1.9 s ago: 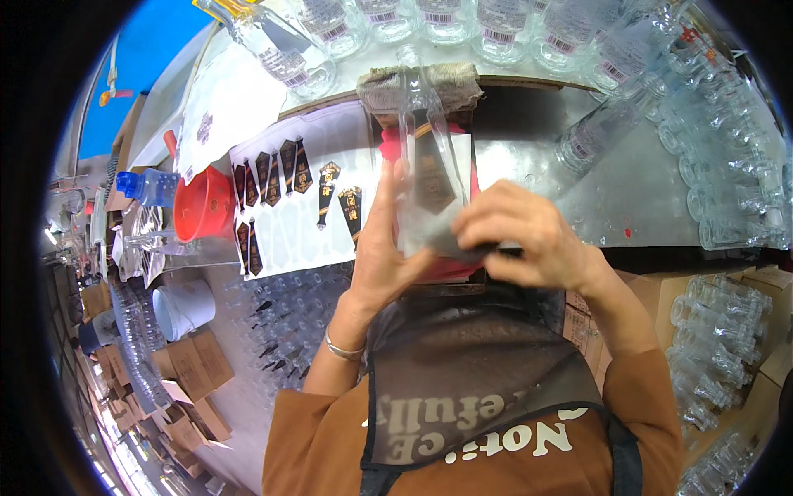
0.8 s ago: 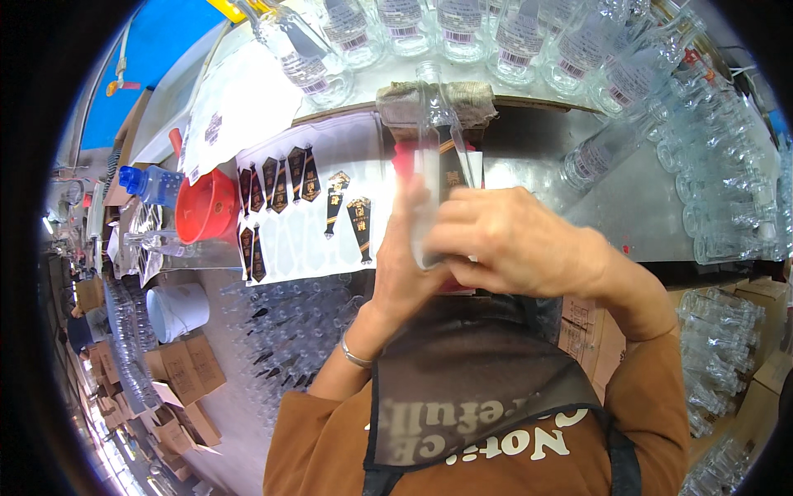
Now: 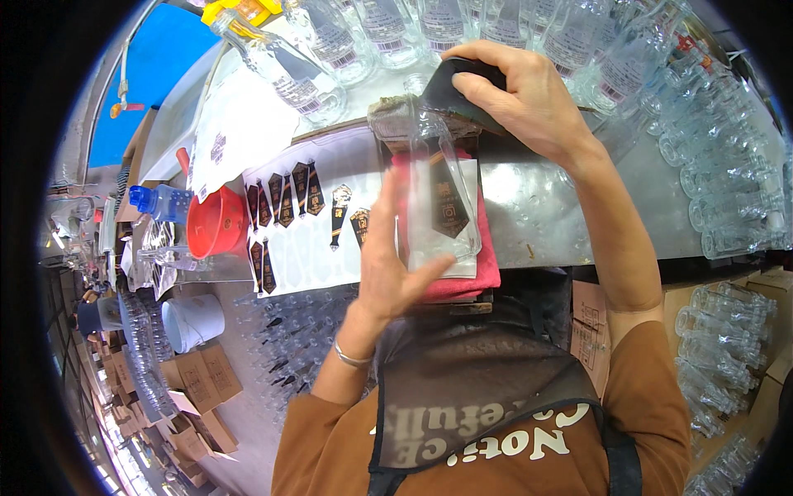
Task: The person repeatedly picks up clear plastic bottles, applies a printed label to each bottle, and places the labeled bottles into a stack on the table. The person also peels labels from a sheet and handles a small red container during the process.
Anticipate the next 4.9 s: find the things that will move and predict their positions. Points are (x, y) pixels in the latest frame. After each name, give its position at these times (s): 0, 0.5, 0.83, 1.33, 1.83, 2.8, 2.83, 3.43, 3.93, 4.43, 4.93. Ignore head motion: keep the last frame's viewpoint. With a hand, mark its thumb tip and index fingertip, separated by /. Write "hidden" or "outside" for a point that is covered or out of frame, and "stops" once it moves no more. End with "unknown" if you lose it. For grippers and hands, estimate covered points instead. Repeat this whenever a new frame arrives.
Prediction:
clear bottle: (437, 188) (437, 187) (436, 188) (434, 185) (435, 184) (434, 186) (435, 185) (443, 179) (451, 172) (457, 180) (457, 180)
black squeegee: (461, 92) (528, 179) (492, 218) (517, 178) (503, 171) (468, 156) (467, 149) (444, 269) (528, 285) (551, 267) (542, 268)
clear barcode label: (218, 148) (218, 148) (218, 148) (218, 148) (218, 148) (218, 148) (218, 148) (218, 148) (218, 148) (218, 148) (235, 160)
left hand: (452, 253)/(395, 170) (440, 181)/(426, 129) (437, 179)/(425, 129) (425, 204)/(388, 141) (447, 263)/(393, 192) (450, 257)/(424, 188) (451, 257)/(423, 188) (460, 253)/(410, 190) (462, 255)/(415, 191) (245, 159)/(215, 156) (250, 173)/(234, 157)
right hand: (463, 76)/(453, 60) (511, 115)/(489, 126) (468, 162)/(437, 124) (501, 120)/(486, 110) (452, 210)/(423, 202) (481, 153)/(464, 129) (474, 142)/(457, 119) (472, 254)/(439, 239) (485, 220)/(480, 205) (522, 208)/(522, 190) (517, 212)/(515, 192)

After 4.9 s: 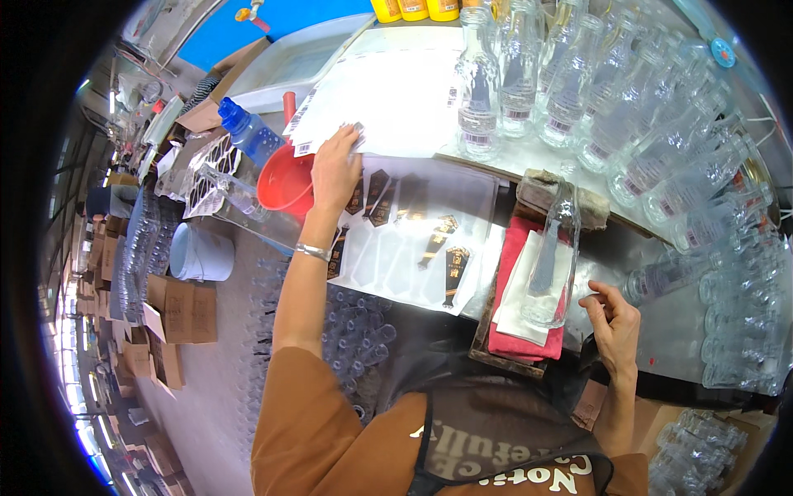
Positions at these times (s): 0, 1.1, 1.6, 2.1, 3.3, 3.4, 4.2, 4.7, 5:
clear bottle: (554, 258) (542, 248) (546, 248) (543, 246) (547, 252) (548, 250) (553, 253) (539, 249) (534, 254)
black squeegee: (591, 353) hidden (579, 345) (570, 324) (604, 237) (590, 234) (539, 277) (561, 285) (586, 265)
clear barcode label: (356, 134) (551, 261) (550, 263) (545, 261) (550, 265) (549, 264) (543, 254) (539, 249) (529, 263)
left hand: (364, 154)/(356, 131) (540, 274)/(558, 234) (531, 268)/(547, 230) (538, 278)/(552, 236) (543, 282)/(554, 237) (545, 287)/(544, 224) (542, 326)/(520, 237) (531, 322)/(526, 237) (527, 323)/(521, 232)
right hand: (591, 302)/(593, 286) (546, 323)/(571, 277) (569, 292)/(573, 263) (558, 266)/(561, 241) (602, 242)/(604, 216) (602, 229)/(601, 205) (563, 262)/(562, 251) (572, 302)/(571, 292) (582, 287)/(586, 272)

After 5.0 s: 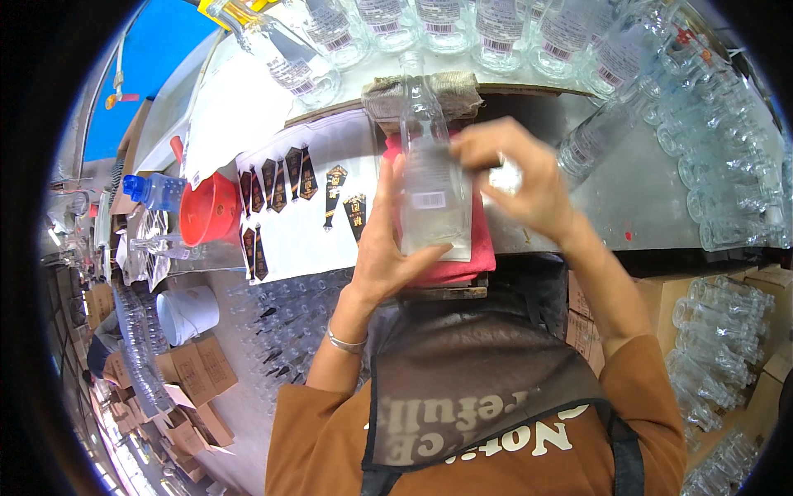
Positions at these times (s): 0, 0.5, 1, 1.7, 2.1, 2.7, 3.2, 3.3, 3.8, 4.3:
clear bottle: (429, 167) (436, 166) (435, 157) (655, 187) (638, 151) stops
clear bottle: hidden hidden hidden hidden hidden (688, 196) (441, 146) (438, 153) (432, 154) (442, 155)
black squeegee: (471, 155) (436, 93) (515, 180) (681, 212) (681, 181) (705, 230) (525, 209) (505, 252) (514, 264) (523, 275)
clear barcode label: (428, 180) (438, 172) (437, 181) (641, 200) (626, 163) stops
left hand: (446, 244)/(384, 154) (456, 241)/(392, 160) (447, 156)/(397, 118) (497, 249)/(490, 168) (491, 234)/(487, 168) (494, 248)/(492, 190) (449, 190)/(424, 140) (437, 188)/(408, 143) (424, 201)/(400, 161) (375, 257)/(363, 231)
right hand: (480, 181)/(473, 162) (446, 100)/(442, 82) (500, 135)/(485, 133) (679, 148)/(688, 138) (671, 109)/(683, 85) (717, 166)/(721, 159) (485, 132)/(479, 107) (469, 192)/(467, 161) (460, 235)/(458, 184) (508, 227)/(508, 190)

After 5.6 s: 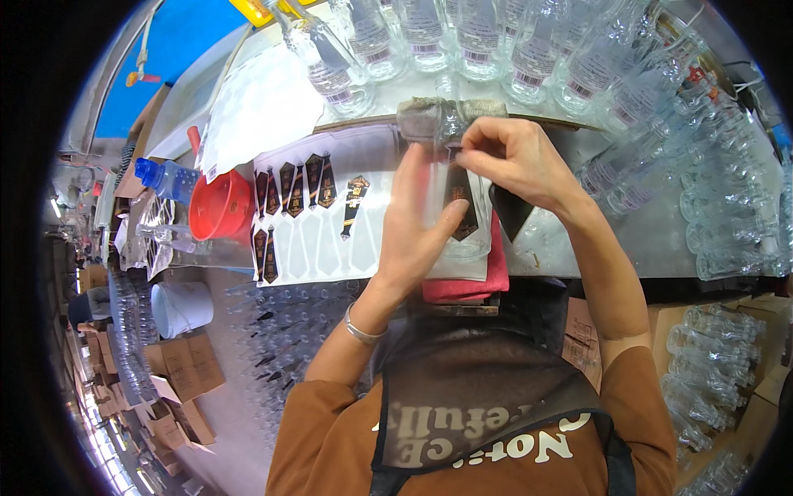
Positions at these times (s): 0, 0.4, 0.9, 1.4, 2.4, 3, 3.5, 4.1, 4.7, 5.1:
black squeegee: (511, 208) (519, 250) (509, 263) (516, 273) (519, 262) (488, 108) (519, 156) (517, 206) (513, 226) (514, 225)
left hand: (460, 205)/(418, 146) (452, 192)/(452, 140) (456, 181)/(448, 129) (447, 188)/(448, 140) (458, 198)/(450, 144) (459, 200)/(429, 134) (460, 199)/(423, 143) (467, 201)/(427, 146) (435, 130)/(453, 154) (437, 127)/(448, 156)
right hand: (466, 153)/(473, 153) (477, 196)/(483, 156) (473, 209)/(478, 163) (480, 209)/(480, 180) (488, 193)/(484, 174) (491, 104)/(486, 83) (507, 110)/(492, 103) (494, 155)/(459, 128) (493, 174)/(463, 135) (495, 174)/(463, 136)

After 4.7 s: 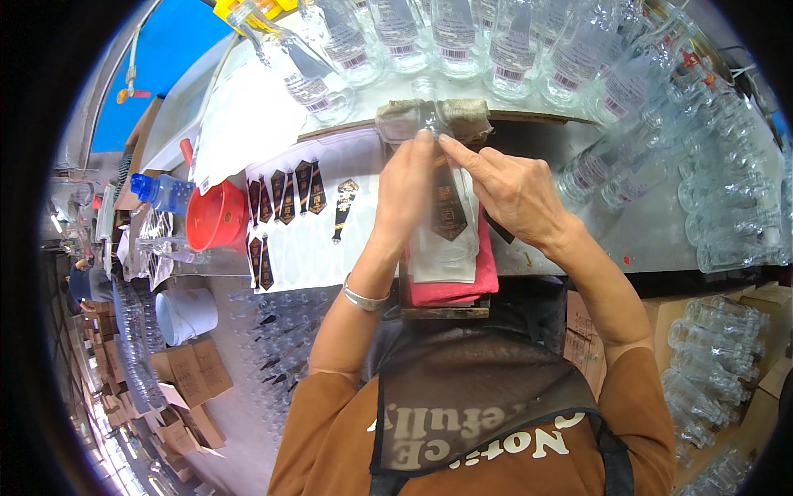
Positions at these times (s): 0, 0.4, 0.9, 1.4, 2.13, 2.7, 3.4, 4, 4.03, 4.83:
black squeegee: (501, 227) (501, 226) (501, 224) (470, 122) (430, 235) (445, 134) (480, 237) hidden hidden hidden
black and gold tie-shaped label: (446, 201) (447, 200) (445, 199) (452, 198) (454, 188) (455, 196) (453, 198) (453, 198) (453, 197) (449, 180)
left hand: (418, 132)/(439, 154) (421, 128)/(435, 155) (418, 125)/(439, 152) (447, 191)/(421, 153) (458, 269)/(405, 182) (452, 263)/(408, 186) (450, 266)/(418, 190) (450, 264)/(415, 190) (451, 263)/(415, 190) (451, 259)/(398, 185)
right hand: (479, 173)/(445, 136) (482, 173)/(445, 137) (488, 153)/(473, 126) (474, 117)/(464, 87) (466, 246)/(439, 239) (450, 162)/(438, 141) (482, 237)/(469, 213) (457, 260)/(429, 253) (459, 283)/(431, 278) (449, 257)/(432, 246)

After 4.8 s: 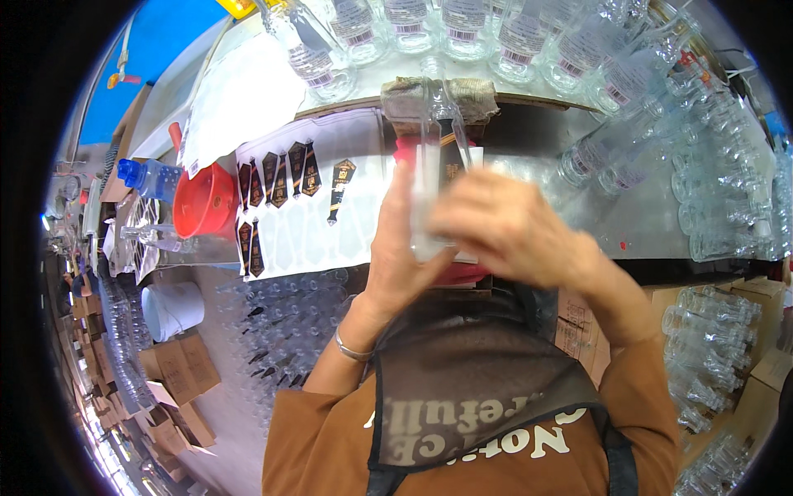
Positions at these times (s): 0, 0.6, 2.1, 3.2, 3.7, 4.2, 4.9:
black squeegee: hidden (517, 268) (534, 261) (548, 242) (560, 253) (451, 195) (552, 265)
white label backing sheet: (244, 95) (244, 95) (232, 93) (209, 97) (136, 140) (298, 92) (427, 184)
clear barcode label: hidden hidden (302, 41) (195, 88) (226, 73) (323, 45) (343, 117)
left hand: (451, 240)/(400, 162) (462, 244)/(424, 172) (288, 93)/(285, 97) (211, 97)/(190, 102) (126, 145)/(127, 139) (443, 198)/(417, 132) (328, 122)/(333, 108)
right hand: (453, 235)/(438, 223) (485, 214)/(486, 185) (519, 202)/(522, 185) (539, 192)/(542, 176) (555, 195)/(556, 179) (369, 91)/(362, 57) (507, 191)/(476, 169)

